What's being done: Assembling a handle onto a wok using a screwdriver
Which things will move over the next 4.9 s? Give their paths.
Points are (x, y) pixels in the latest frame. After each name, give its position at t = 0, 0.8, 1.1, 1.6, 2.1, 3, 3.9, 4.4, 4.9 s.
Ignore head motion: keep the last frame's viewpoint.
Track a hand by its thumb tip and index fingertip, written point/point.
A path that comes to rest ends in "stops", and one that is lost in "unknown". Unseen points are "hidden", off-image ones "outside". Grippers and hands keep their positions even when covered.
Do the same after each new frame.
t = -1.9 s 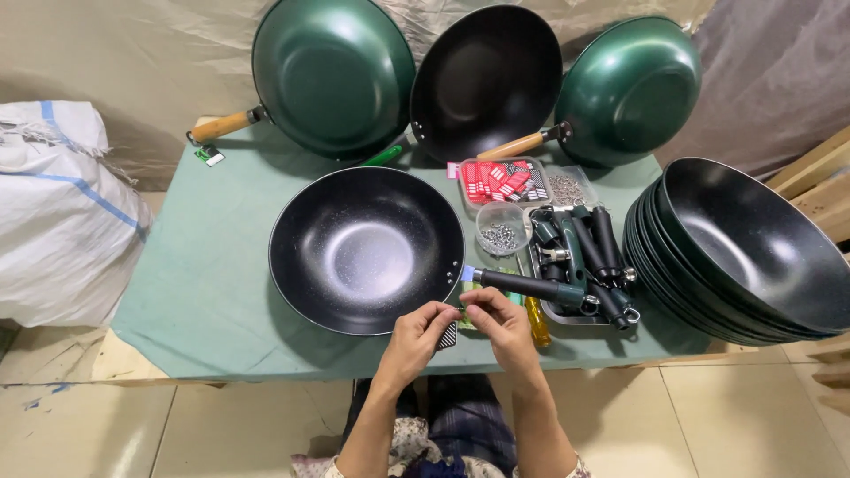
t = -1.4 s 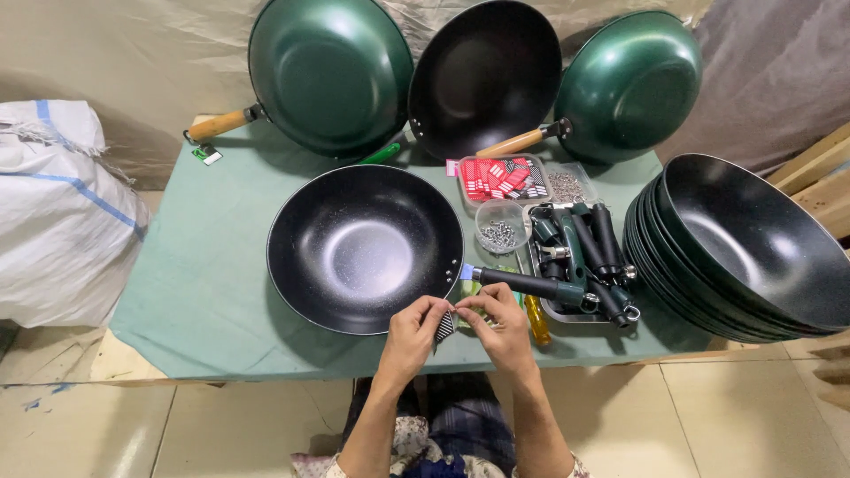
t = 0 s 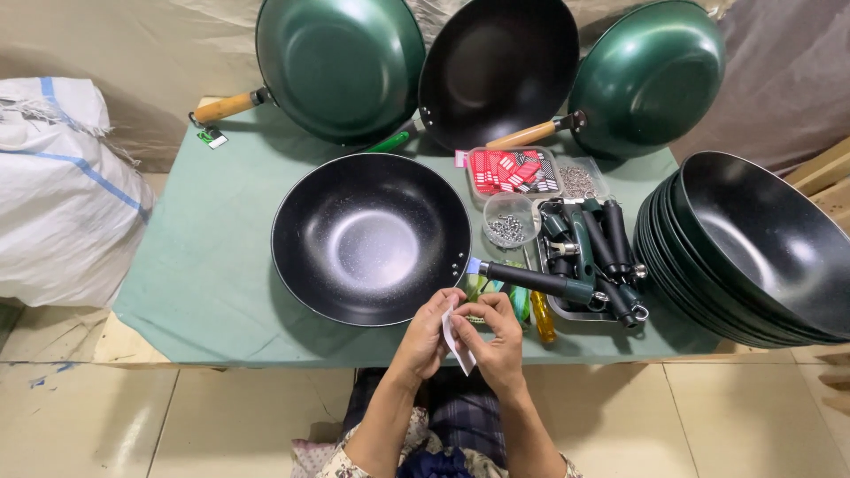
black-and-white striped hang tag: (457, 340) (453, 339) (452, 341) (455, 347) (453, 362) (488, 324) hidden hidden hidden
left hand: (455, 295)/(461, 298) (447, 298)/(452, 293) (451, 305)/(454, 294) (458, 318)/(466, 320) (469, 339)/(468, 339) (501, 319)/(498, 320) (583, 324)/(572, 322) (584, 320)/(578, 319) (590, 317)/(585, 315)
right hand: (455, 319)/(456, 313) (458, 317)/(458, 311) (456, 318)/(458, 310) (471, 323)/(472, 313) (472, 343)/(472, 332) (528, 333)/(524, 332) (597, 312)/(600, 300) (595, 306)/(631, 296) (601, 308)/(639, 300)

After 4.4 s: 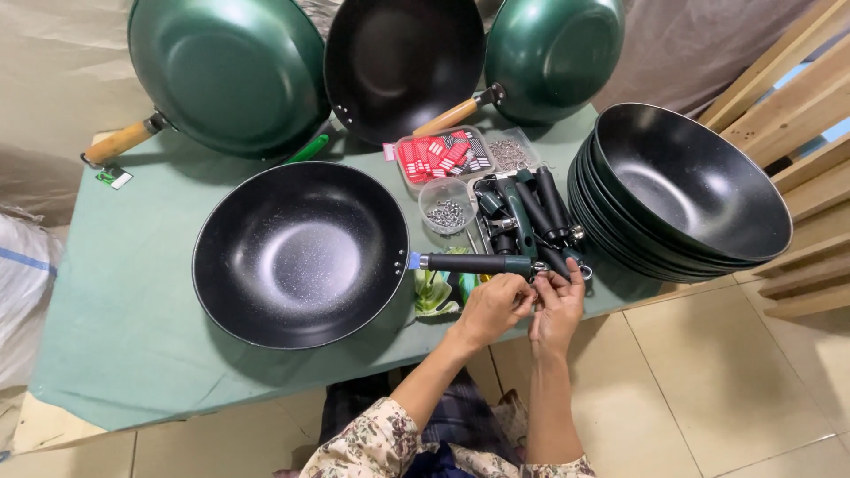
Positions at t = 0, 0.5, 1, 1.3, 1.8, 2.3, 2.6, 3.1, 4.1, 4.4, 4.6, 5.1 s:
black-and-white striped hang tag: hidden hidden hidden (516, 297) (517, 300) (513, 305) (510, 307) (506, 311) (514, 307) (520, 301) (526, 296) (527, 288)
left hand: (529, 295)/(522, 296) (533, 291)/(527, 290) (529, 284)/(523, 283) (530, 291)/(523, 290) (530, 293)/(524, 293) (527, 276)/(522, 277) (529, 267)/(523, 269) (544, 266)/(533, 269) (546, 272)/(540, 267) (545, 264)/(536, 263) (542, 264)/(532, 265) (530, 262)/(528, 264)
right hand: (539, 278)/(571, 261) (546, 278)/(580, 263) (540, 275)/(591, 262) (550, 275)/(593, 262) (552, 276)/(556, 268) (537, 273)/(544, 275) (539, 273)/(544, 273) (543, 273)/(540, 270) (539, 274)/(537, 269) (550, 274)/(547, 275) (546, 271)/(548, 262) (548, 269)/(544, 266)

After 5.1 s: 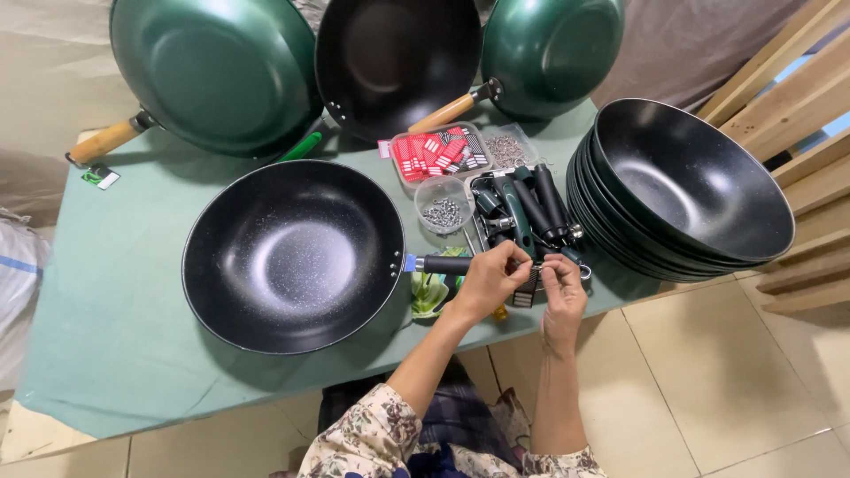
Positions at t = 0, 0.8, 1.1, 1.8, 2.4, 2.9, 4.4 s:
black-and-white striped hang tag: (526, 289) (494, 348) (493, 362) (501, 359) (502, 353) stops
left hand: (528, 263)/(527, 265) (516, 305)/(521, 305) (514, 325)/(519, 323) (516, 329)/(524, 305) (517, 317)/(525, 308) (517, 321)/(517, 316) (513, 320)/(514, 315)
right hand: (547, 270)/(543, 267) (531, 316)/(529, 317) (527, 325)/(525, 325) (525, 325)/(524, 323) stops

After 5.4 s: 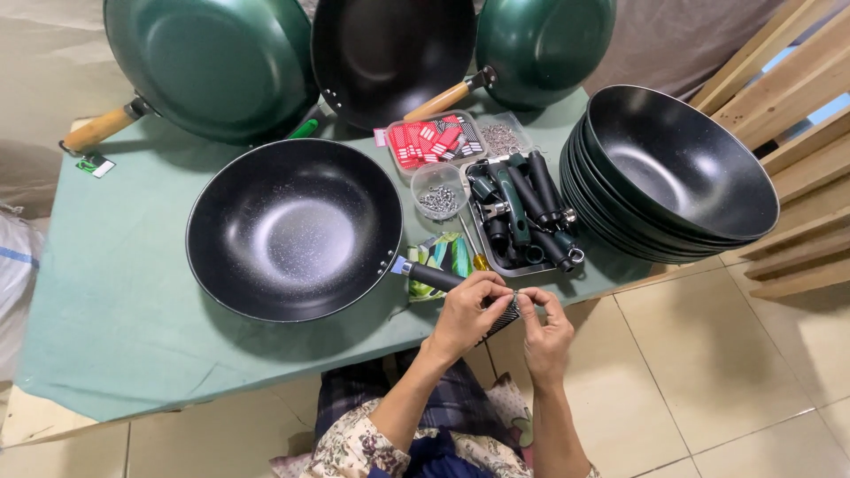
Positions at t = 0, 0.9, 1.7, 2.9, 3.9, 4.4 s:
left hand: (511, 297)/(510, 292) (510, 293)/(511, 291) (513, 293)/(510, 290) (513, 294)/(507, 294) (511, 290)/(507, 289) (487, 304)/(498, 278)

